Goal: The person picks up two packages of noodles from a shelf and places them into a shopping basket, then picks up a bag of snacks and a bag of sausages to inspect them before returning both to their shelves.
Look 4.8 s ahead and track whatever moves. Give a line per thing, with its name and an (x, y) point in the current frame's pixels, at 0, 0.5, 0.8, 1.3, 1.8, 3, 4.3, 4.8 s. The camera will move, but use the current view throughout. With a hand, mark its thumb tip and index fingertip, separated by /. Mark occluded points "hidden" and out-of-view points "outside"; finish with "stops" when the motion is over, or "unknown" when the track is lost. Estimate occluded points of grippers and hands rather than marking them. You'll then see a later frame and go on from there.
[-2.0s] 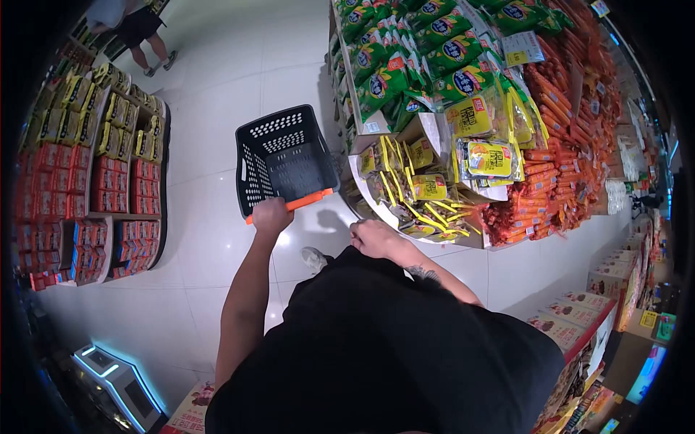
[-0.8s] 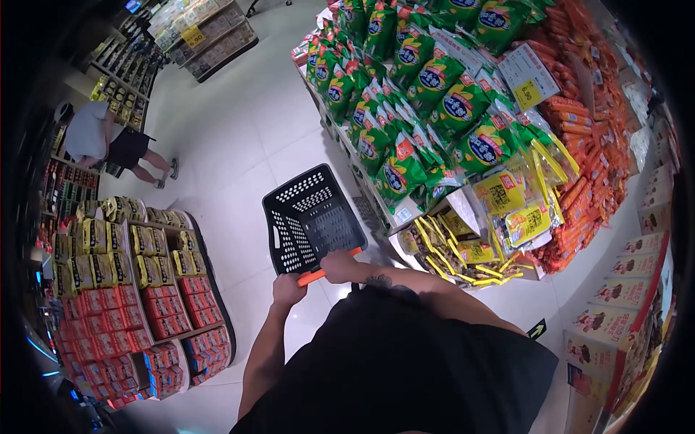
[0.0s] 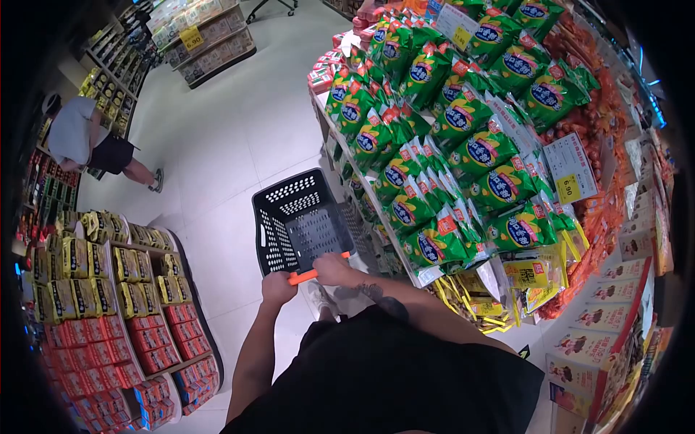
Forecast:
black shopping basket with orange handle: (302, 222) (295, 204) (288, 186) (287, 160) (291, 162) (284, 146) (273, 142) (273, 142)
green bag of corn sausages: (352, 112) (352, 112) (352, 112) (352, 112) (352, 112) (357, 79) (310, 105) (300, 101)
left hand: (297, 278)/(289, 282) (282, 251)/(278, 251) (273, 221)/(270, 222) (261, 183)/(259, 185) (262, 180)/(259, 181) (267, 158)/(263, 155) (265, 96)/(278, 94) (251, 94)/(266, 92)
right hand: (323, 276)/(323, 273) (309, 246)/(310, 242) (302, 215)/(303, 212) (287, 180)/(287, 175) (327, 119)/(328, 109) (362, 53)/(362, 60) (307, 79)/(302, 79) (291, 79)/(290, 80)

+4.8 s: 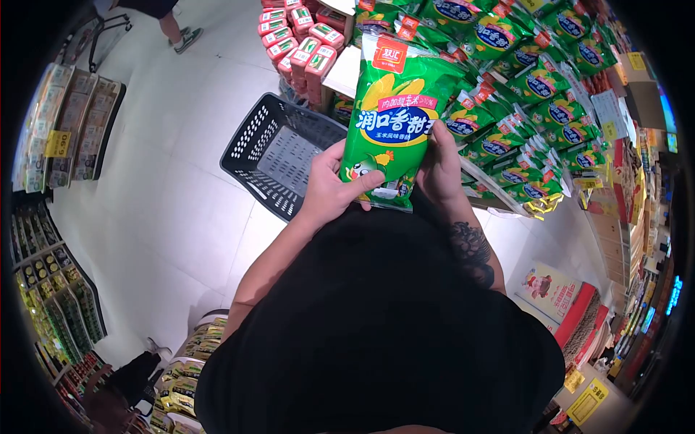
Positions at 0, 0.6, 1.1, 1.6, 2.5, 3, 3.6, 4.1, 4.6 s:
green bag of corn sausages: (395, 122) (319, 121) (307, 130) (330, 120) (397, 130) (422, 136) (467, 138) stops
left hand: (382, 174)/(379, 149) (275, 167)/(302, 159) (267, 181)/(294, 170) (305, 171)/(324, 158) (404, 146)/(435, 124) (459, 182)/(450, 142) (502, 172)/(490, 144) (501, 166)/(491, 144) (499, 160)/(489, 140)
right hand: (438, 119)/(402, 107) (357, 117)/(320, 116) (348, 136)/(319, 132) (356, 159)/(340, 130) (491, 201)/(470, 178) (482, 177)/(471, 138) (497, 194)/(490, 167) stops

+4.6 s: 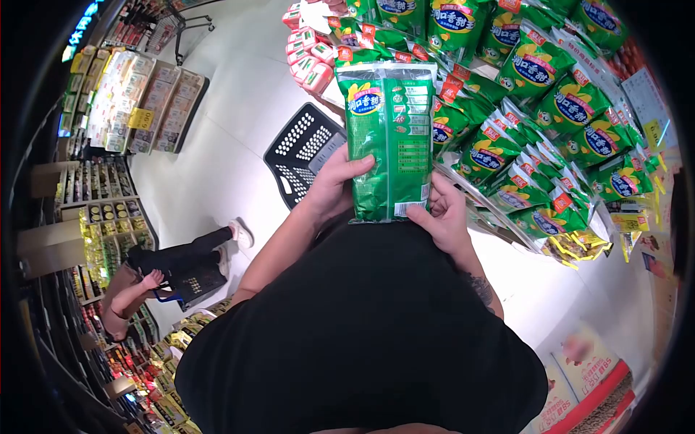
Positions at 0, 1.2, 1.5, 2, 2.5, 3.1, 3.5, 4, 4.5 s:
green bag of corn sausages: (390, 142) (263, 132) (234, 136) (249, 141) (278, 137) (292, 140) (309, 162) (312, 171) (336, 102)
left hand: (371, 155)/(389, 135) (227, 133)/(298, 102) (200, 145)/(268, 101) (205, 156)/(277, 108) (266, 143)/(287, 129) (294, 160)/(298, 139) (312, 181)/(313, 160) (320, 186)/(322, 165) (319, 182)/(313, 153)
right hand: (408, 208)/(410, 171) (309, 225)/(295, 193) (321, 198)/(314, 175) (281, 198)/(280, 188) (296, 189)/(295, 179) (307, 188)/(331, 154) (319, 177)/(325, 147) (320, 181)/(314, 159) (366, 99)/(368, 80)

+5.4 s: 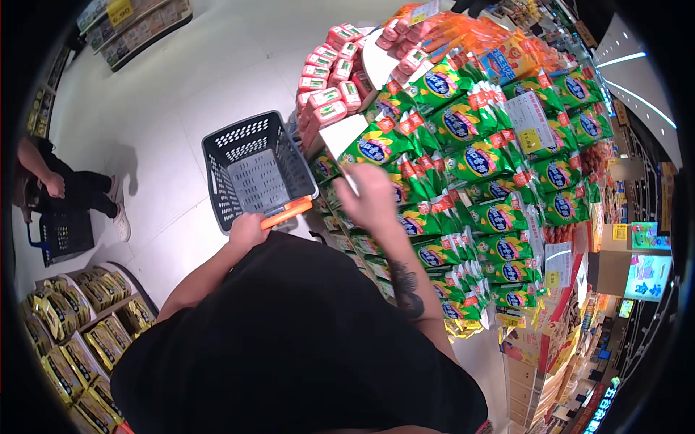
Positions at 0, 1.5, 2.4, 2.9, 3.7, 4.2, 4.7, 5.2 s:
black shopping basket with orange handle: (257, 171) (237, 41) (304, 9) outside outside outside outside outside
left hand: (269, 228)/(262, 225) (218, 102)/(215, 101) (250, 37)/(247, 36) (271, 18)/(269, 17) outside outside (359, 0)/outside (368, 0)/(368, 1)
right hand: (340, 182)/(346, 170) (236, 107)/(241, 107) (265, 39)/(266, 41) (281, 21)/(284, 24) (319, 4)/(321, 7) (339, 0)/(342, 3) (364, 4)/(373, 6) (370, 3)/(372, 6)

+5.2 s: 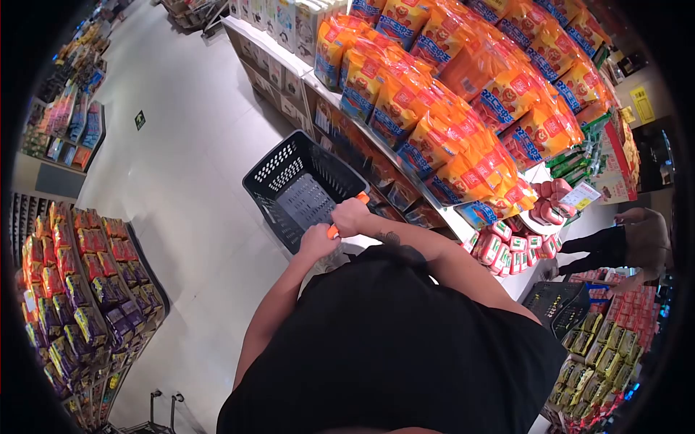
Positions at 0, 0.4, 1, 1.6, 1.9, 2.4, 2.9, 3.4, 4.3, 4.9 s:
black shopping basket with orange handle: (303, 192) (292, 178) (270, 154) (261, 146) (258, 144) (255, 138) (252, 137) (244, 126) (242, 109) (244, 108)
orange bag of sausages: (362, 87) (362, 87) (362, 87) (362, 87) (362, 87) (362, 87) (362, 87) (362, 87) (355, 46) (312, 21)
left hand: (337, 237)/(328, 235) (316, 213)/(311, 214) (278, 172)/(272, 173) (277, 145)/(271, 147) (274, 137)/(267, 139) (266, 131)/(261, 133) (259, 125)/(252, 127) (248, 116)/(242, 118) (249, 88)/(250, 79) (280, 26)/(318, 24)
right hand: (342, 231)/(345, 224) (326, 210)/(322, 198) (459, 144)/(468, 142) (477, 142)/(474, 162) (485, 138)/(481, 156) (479, 56)/(477, 50) (452, 30)/(469, 50) (380, 52)/(385, 46) (360, 33)/(362, 31) outside

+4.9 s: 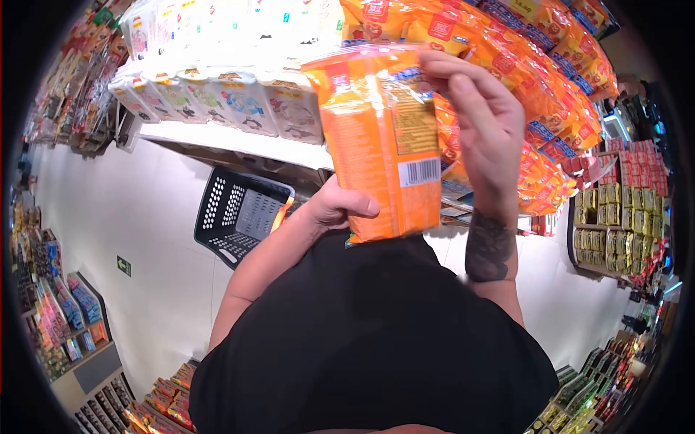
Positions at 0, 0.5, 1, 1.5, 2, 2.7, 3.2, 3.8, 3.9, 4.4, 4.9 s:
orange bag of sausages: (382, 146) (417, 153) (432, 167) (429, 162) (415, 150) (425, 154) (431, 149) (437, 139) (436, 140) (435, 139) (438, 130)
left hand: (376, 208)/(401, 153) (397, 220)/(427, 172) (409, 196)/(445, 173) (446, 191)/(438, 165) (433, 179)/(420, 149) (444, 185)/(434, 159) (475, 184)/(447, 148) (480, 182)/(454, 143) (479, 181)/(453, 143) (473, 180)/(446, 140) (477, 171)/(449, 131)
right hand: (462, 76)/(430, 63) (493, 136)/(452, 127) (496, 148)/(463, 137) (477, 139)/(456, 131) (471, 156)/(430, 147) (472, 163)/(437, 151) (485, 159)/(449, 147) (492, 156)/(462, 132) (490, 156)/(460, 133) (489, 153)/(460, 136) (489, 147)/(458, 128)

